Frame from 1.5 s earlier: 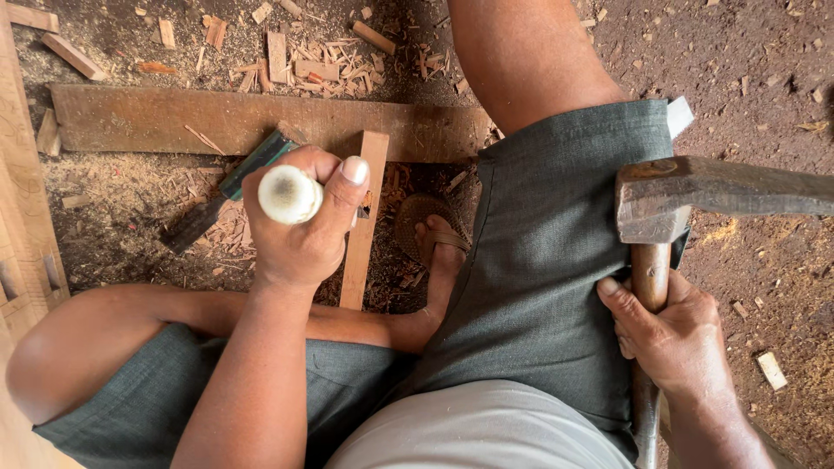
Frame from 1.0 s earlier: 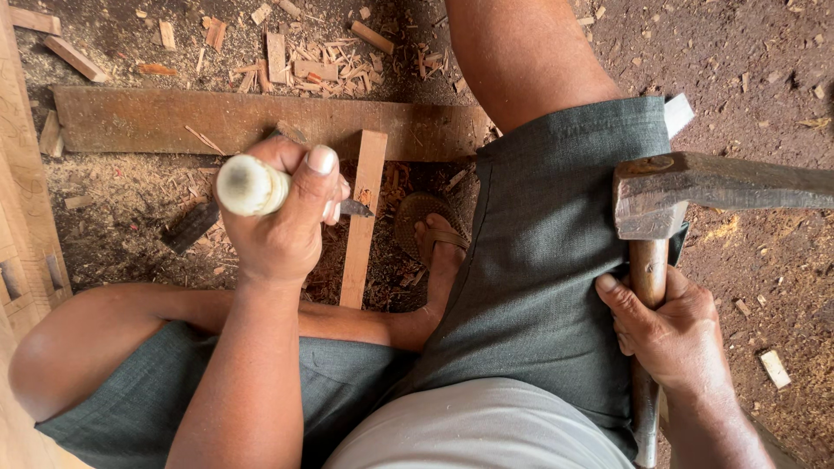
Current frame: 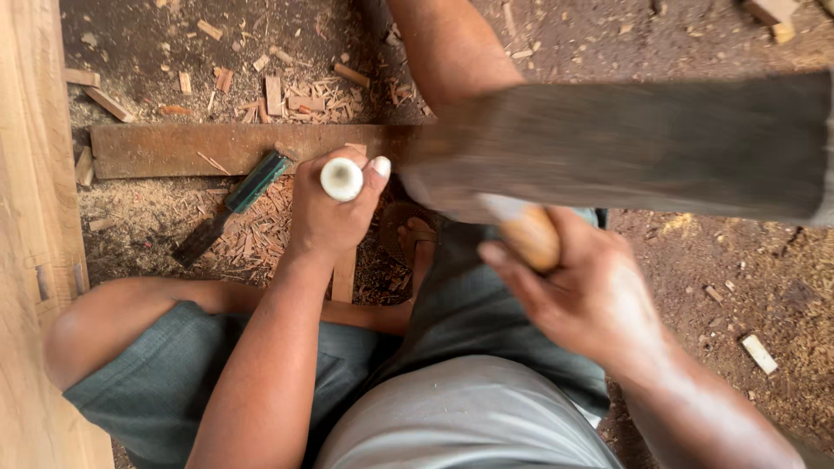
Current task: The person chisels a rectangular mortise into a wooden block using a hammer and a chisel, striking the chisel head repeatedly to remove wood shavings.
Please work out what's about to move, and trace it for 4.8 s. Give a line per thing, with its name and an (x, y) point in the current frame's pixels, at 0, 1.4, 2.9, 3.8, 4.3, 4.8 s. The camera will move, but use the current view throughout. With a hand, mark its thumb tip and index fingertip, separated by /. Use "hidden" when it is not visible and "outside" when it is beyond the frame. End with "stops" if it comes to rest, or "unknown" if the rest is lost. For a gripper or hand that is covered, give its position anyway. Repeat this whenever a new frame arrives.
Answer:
white-handled chisel: (341, 180) (209, 229) (325, 159) (293, 134) (329, 141) (339, 129)
adze-shaped hammer with wooden handle: (521, 221) (581, 210) (576, 182) stops
left hand: (381, 160)/(373, 176) (285, 169)/(275, 179) (373, 136)/(360, 163) (336, 102)/(340, 128) (377, 120)/(362, 148) (382, 113)/(371, 136)
right hand: (495, 259)/(522, 218) (553, 232)/(580, 241) (548, 217)/(567, 226) stops

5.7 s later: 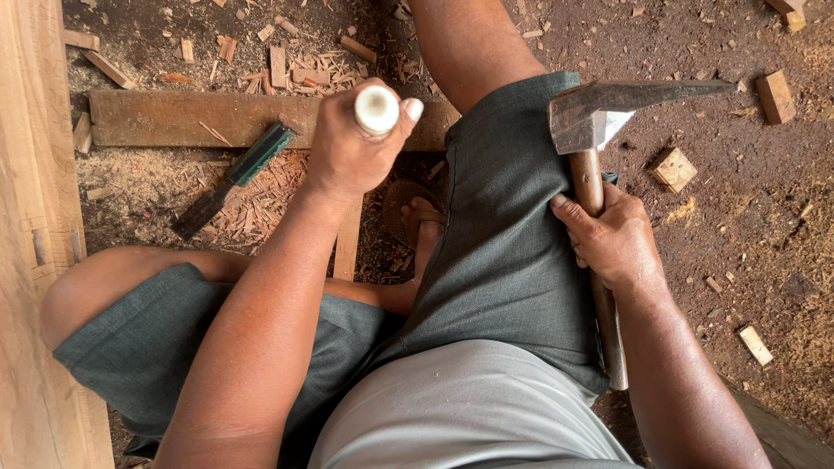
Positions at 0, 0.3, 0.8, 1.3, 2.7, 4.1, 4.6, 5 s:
white-handled chisel: (375, 115) (381, 113) (331, 103) (348, 118) (235, 124) (328, 230) (347, 236) (335, 152)
adze-shaped hammer with wooden handle: (584, 162) (583, 162) (584, 162) (575, 164) (569, 178) (559, 165) (556, 164) (533, 200)
left hand: (415, 104)/(398, 123) (421, 108)/(401, 124) (382, 94)/(369, 113) (393, 107)/(377, 124) (317, 107)/(302, 115) (372, 211)/(352, 221) (393, 226)/(372, 226) (377, 157)/(361, 154)
right hand: (553, 201)/(572, 216) (552, 203)/(572, 216) (554, 203)/(573, 220) (547, 202)/(569, 208) (537, 213)/(560, 228) (534, 207)/(546, 217) (531, 205)/(546, 218) (498, 235)/(531, 215)

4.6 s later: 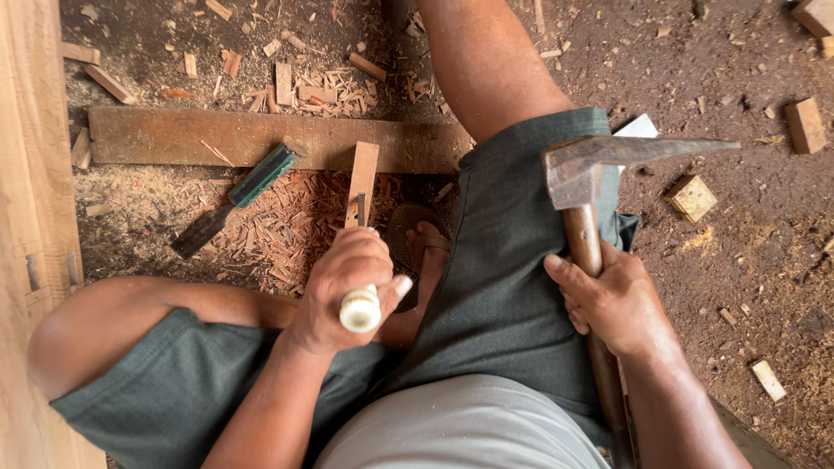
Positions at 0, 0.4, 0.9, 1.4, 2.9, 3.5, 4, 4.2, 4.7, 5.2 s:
white-handled chisel: (360, 293) (351, 195) (353, 208) (334, 222) (345, 293) (353, 268) (349, 189) (353, 166) (358, 179) (364, 193)
adze-shaped hammer with wooden handle: (580, 219) (561, 289) (451, 295) (595, 255) (602, 240) (578, 250) (416, 238) (492, 261) (458, 241) (536, 233)
left hand: (408, 283)/(386, 285) (394, 202)/(378, 199) (383, 192)/(395, 174) (369, 183)/(357, 215) (391, 267)/(373, 280) (394, 242)/(374, 248) (397, 182)/(388, 159) (396, 173)/(382, 163) (399, 181)/(394, 159) (405, 188)/(383, 196)
right hand: (550, 260)/(564, 272) (521, 323)/(555, 298) (457, 326)/(487, 304) (561, 280)/(581, 283) (569, 270)/(587, 281) (547, 276)/(575, 273) (442, 272)/(480, 259) (469, 335)/(507, 304) (475, 297)/(520, 291) (525, 265)/(550, 256)

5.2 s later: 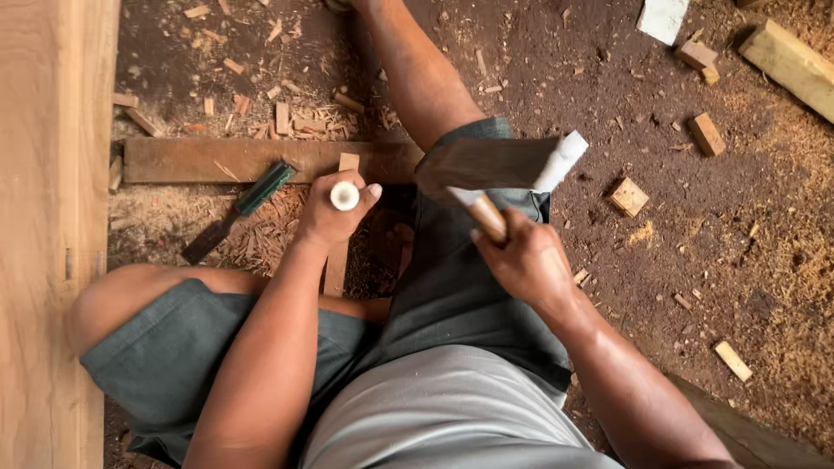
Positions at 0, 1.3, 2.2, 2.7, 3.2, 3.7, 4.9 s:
white-handled chisel: (344, 197) (328, 276) (319, 269) (320, 253) (325, 196) (336, 177) hidden
adze-shaped hammer with wooden handle: (482, 208) (528, 201) (525, 198) (505, 218) (377, 199) (399, 187) (386, 208)
left hand: (377, 189)/(360, 199) (358, 230)/(344, 241) (357, 232)/(340, 237) (361, 224)/(341, 224) (360, 186)/(362, 171) (372, 179)/(366, 163) (363, 193)/(343, 145)
right hand: (477, 234)/(497, 228) (505, 232)/(520, 241) (505, 231)/(519, 239) (487, 241)/(508, 238) (406, 238)/(432, 223) (412, 231)/(443, 214) (416, 218)/(427, 206)

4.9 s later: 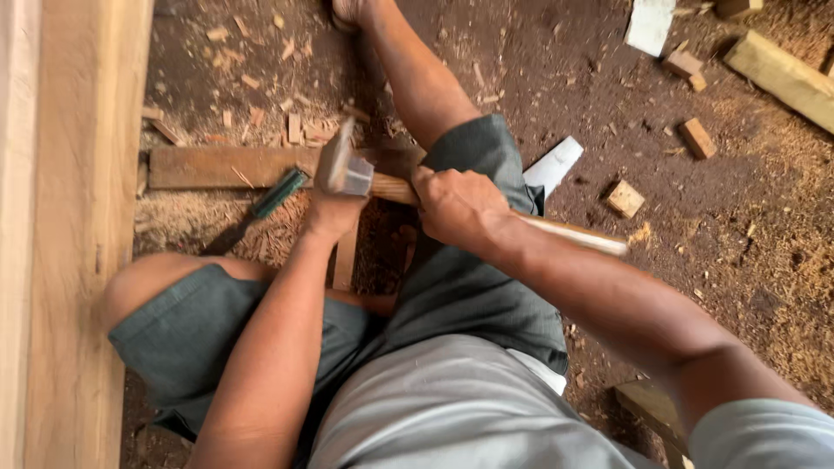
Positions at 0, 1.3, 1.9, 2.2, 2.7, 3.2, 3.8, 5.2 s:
white-handled chisel: hidden (219, 170) (282, 211) (250, 200) (294, 207) (285, 221) stops
adze-shaped hammer with wooden handle: (384, 188) (529, 189) (524, 177) (528, 172) (519, 165) (523, 171) (516, 170) (414, 200)
green-handled chisel: (255, 212) (255, 212) (255, 212) (255, 212) (255, 212) (263, 207) (297, 146) hidden
left hand: (365, 186)/(346, 142) (280, 143)/(267, 145) (312, 184)/(309, 207) (281, 172)/(284, 196) (319, 211)/(270, 193) (285, 190)/(261, 160) (331, 136)/(322, 150) (383, 171)/(365, 157)
right hand: (413, 196)/(423, 185) (509, 215)/(526, 219) (506, 213)/(520, 218) (509, 211)/(523, 209) (505, 204)/(517, 206) (507, 204)/(519, 213) (501, 204)/(515, 211) (433, 221)/(451, 213)

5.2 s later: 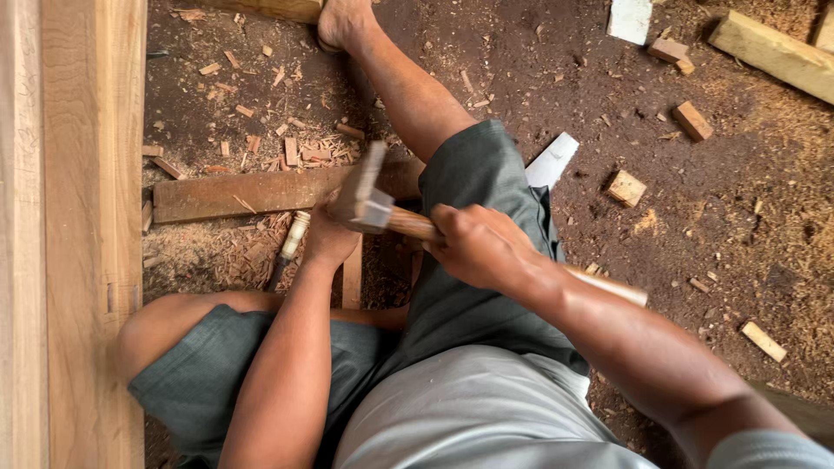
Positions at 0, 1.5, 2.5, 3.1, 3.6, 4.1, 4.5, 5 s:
adze-shaped hammer with wooden handle: (404, 223) (457, 210) (525, 211) (528, 211) (528, 212) (526, 211) (533, 206) (534, 206)
green-handled chisel: hidden (350, 185) (309, 184) (287, 209) (290, 210) (284, 188) (264, 188) (266, 187)
left hand: (373, 192)/(353, 180) (379, 189)/(371, 180) (339, 175)/(320, 181) (317, 187)/(310, 196) (322, 189)/(311, 202) (302, 177)/(295, 174) (220, 148)/(228, 160) (238, 147)/(232, 160)
right hand: (425, 243)/(442, 233) (447, 231)/(473, 229) (511, 246)/(534, 252) (510, 244)/(529, 250) (508, 242)/(527, 249) (509, 244)/(528, 251) (516, 239)/(533, 245) (515, 238)/(531, 243)

